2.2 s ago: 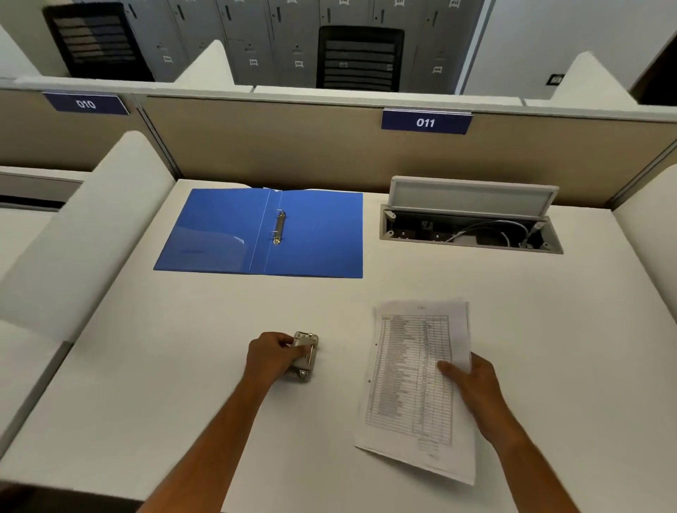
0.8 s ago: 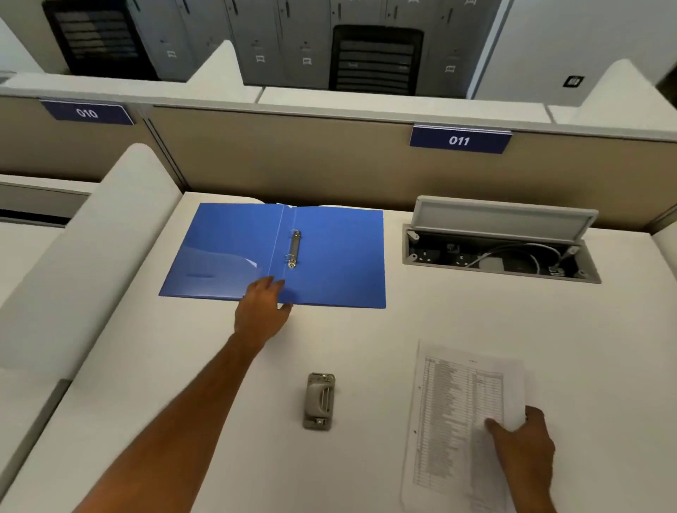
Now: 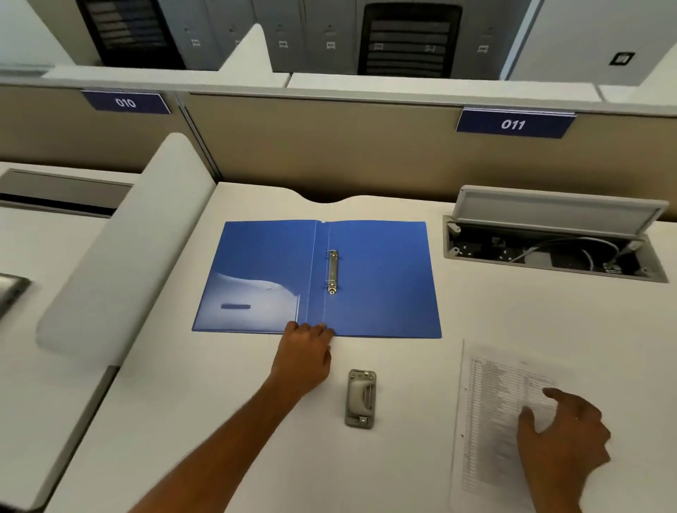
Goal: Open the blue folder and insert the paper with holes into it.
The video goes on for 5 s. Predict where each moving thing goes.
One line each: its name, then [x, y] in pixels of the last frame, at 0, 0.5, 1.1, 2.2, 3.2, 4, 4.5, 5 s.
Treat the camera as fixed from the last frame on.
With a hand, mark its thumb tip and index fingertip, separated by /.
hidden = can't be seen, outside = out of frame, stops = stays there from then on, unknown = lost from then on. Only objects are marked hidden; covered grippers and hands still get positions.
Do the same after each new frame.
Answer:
stack of printed paper sheets: [511, 428] [511, 428] [511, 428] [511, 428] [536, 457] [528, 413] [467, 330] [550, 453]
blue ring binder folder: [318, 277] [320, 328] stops
left hand: [327, 352]/[328, 338] [327, 381]/[327, 366] [324, 334]/[325, 331] [481, 442]/[459, 414] [484, 432]/[465, 410] [484, 409]/[477, 386] [436, 341]/[430, 324] [507, 423]/[488, 408]
right hand: [526, 420]/[547, 399] [499, 424]/[514, 403] [327, 334]/[332, 332] [583, 471]/[605, 479] [563, 467]/[567, 448] [557, 443]/[552, 401] [496, 337]/[503, 316] [572, 455]/[582, 434]

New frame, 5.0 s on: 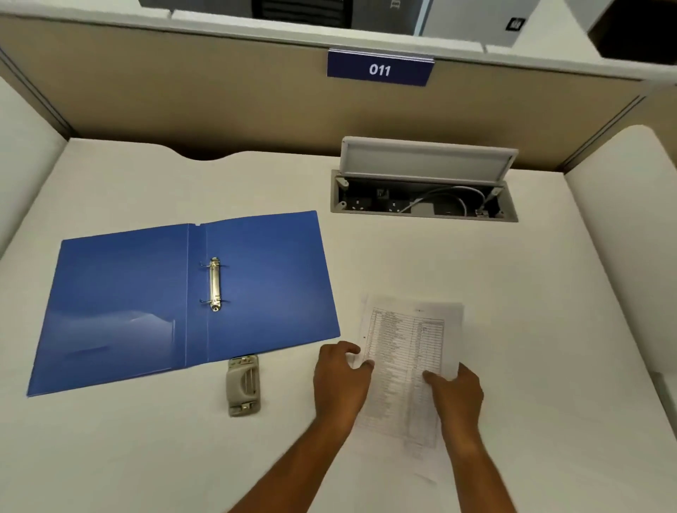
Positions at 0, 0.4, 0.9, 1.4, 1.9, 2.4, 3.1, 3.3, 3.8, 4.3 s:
stack of printed paper sheets: [407, 376] [405, 373] [403, 375] [388, 359] [300, 252] [281, 269] [241, 274] [245, 275] [258, 280] [251, 276]
left hand: [372, 356]/[358, 346] [378, 357]/[359, 342] [376, 345]/[370, 340] [349, 332]/[351, 318] [265, 260]/[263, 261] [243, 274]/[239, 265] [182, 272]/[189, 274] [189, 281]/[196, 282] [202, 305]/[203, 292] [208, 292]/[205, 294]
right hand: [426, 374]/[435, 355] [421, 374]/[431, 364] [417, 371]/[432, 357] [425, 353]/[423, 330] [329, 254]/[342, 237] [308, 270]/[314, 258] [276, 267]/[280, 248] [276, 264]/[280, 249] [277, 264]/[284, 249] [268, 259]/[277, 242]

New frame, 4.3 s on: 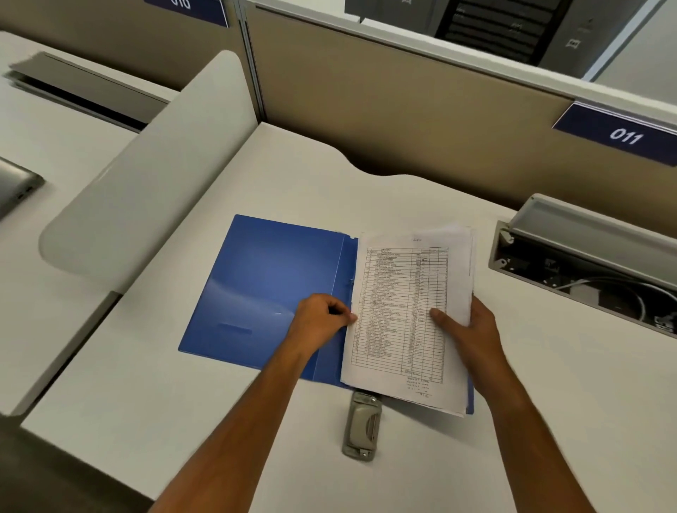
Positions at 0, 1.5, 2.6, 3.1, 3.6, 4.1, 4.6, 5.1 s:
stack of printed paper sheets: [406, 317] [409, 315] [466, 327] [489, 343] [477, 344] [468, 347] stops
left hand: [354, 315]/[348, 314] [362, 313]/[356, 303] [384, 304]/[386, 297] [405, 310]/[403, 310] [396, 313]/[399, 311] [392, 297]/[397, 296] [394, 301]/[396, 297] [397, 299]/[397, 303]
right hand: [434, 309]/[442, 290] [434, 308]/[444, 285] [503, 338]/[509, 312] [530, 357]/[536, 331] [518, 357]/[523, 331] [509, 358]/[516, 331] stops

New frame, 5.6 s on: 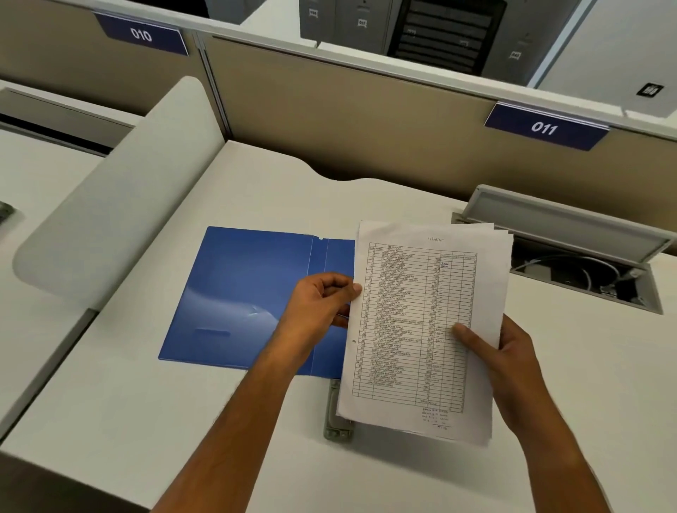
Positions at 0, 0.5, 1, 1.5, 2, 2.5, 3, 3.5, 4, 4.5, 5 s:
stack of printed paper sheets: [419, 326] [449, 334] [469, 302] [452, 323] [457, 305] [410, 321] [377, 298] [373, 299] [371, 294] [374, 298] [377, 301]
left hand: [356, 287]/[358, 288] [384, 293]/[384, 269] [398, 282]/[392, 275] [402, 324]/[393, 306] [392, 291]/[387, 283] [372, 271]/[366, 257] [311, 313]/[313, 304] [320, 313]/[320, 308] [331, 306]/[322, 307] [331, 310]/[324, 311] [333, 309]/[323, 305]
right hand: [460, 326]/[464, 305] [490, 335]/[486, 320] [567, 353]/[576, 327] [480, 355]/[500, 350] [489, 346]/[498, 332] [431, 308]/[426, 295] [398, 292]/[402, 278] [391, 288]/[395, 270] [384, 280]/[390, 265] [393, 287]/[396, 273] [398, 285]/[401, 273]

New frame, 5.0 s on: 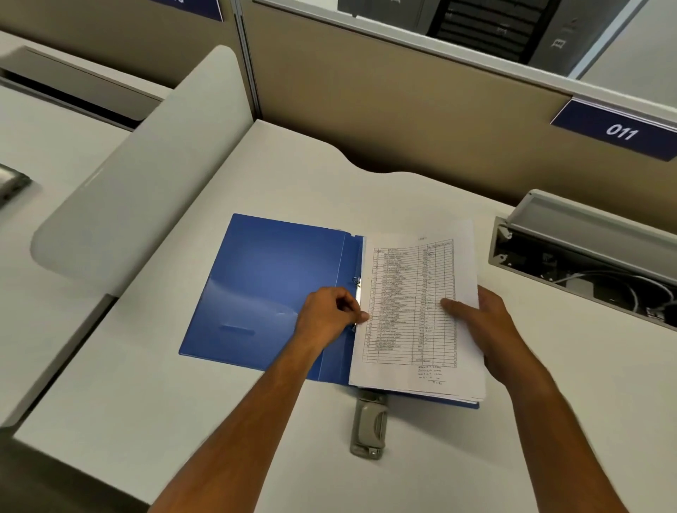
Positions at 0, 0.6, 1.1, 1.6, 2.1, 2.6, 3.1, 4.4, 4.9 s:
left hand: [366, 315]/[355, 310] [364, 277]/[359, 287] [372, 278]/[365, 286] [376, 279]/[368, 287] [378, 277]/[373, 286] [377, 280]/[374, 287] [377, 276]/[372, 286] [351, 286]/[355, 273] [343, 277]/[346, 256]
right hand: [443, 298]/[445, 284] [439, 294]/[439, 279] [448, 296]/[448, 280] [454, 302]/[455, 286] [456, 299]/[456, 285] [460, 306]/[459, 296] [460, 293]/[460, 287] [462, 306]/[467, 300] [461, 298]/[477, 291]

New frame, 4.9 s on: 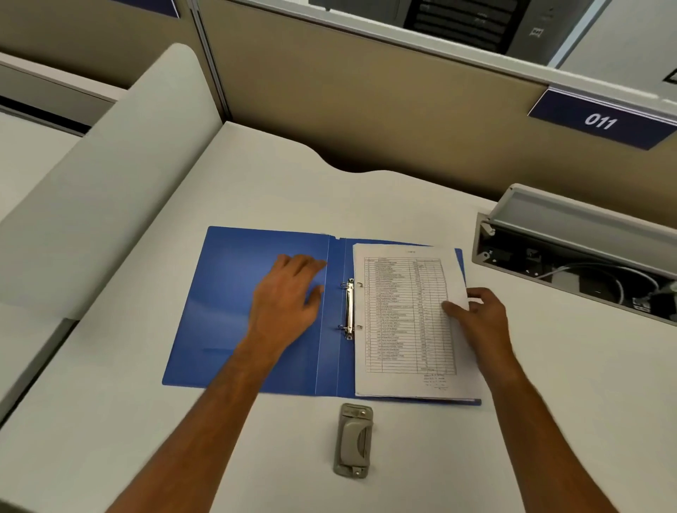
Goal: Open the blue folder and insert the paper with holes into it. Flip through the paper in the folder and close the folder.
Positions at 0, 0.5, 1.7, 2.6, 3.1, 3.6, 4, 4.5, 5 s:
stack of printed paper sheets: [411, 319] [406, 318] [406, 318] [404, 323] [393, 329] [402, 324] stops
left hand: [319, 287]/[321, 265] [336, 335]/[334, 323] [383, 386]/[373, 371] [211, 326]/[176, 295] [204, 329]/[185, 297] [205, 314]/[186, 292] [236, 301]/[198, 290] [238, 309]/[206, 290] [256, 323]/[229, 290]
right hand: [444, 301]/[460, 293] [358, 336]/[358, 323] [465, 359]/[483, 354] [452, 343]/[452, 353] [322, 310]/[321, 321] [250, 329]/[253, 336] [422, 337]/[444, 334] [426, 357]/[451, 360] [448, 342]/[456, 344]

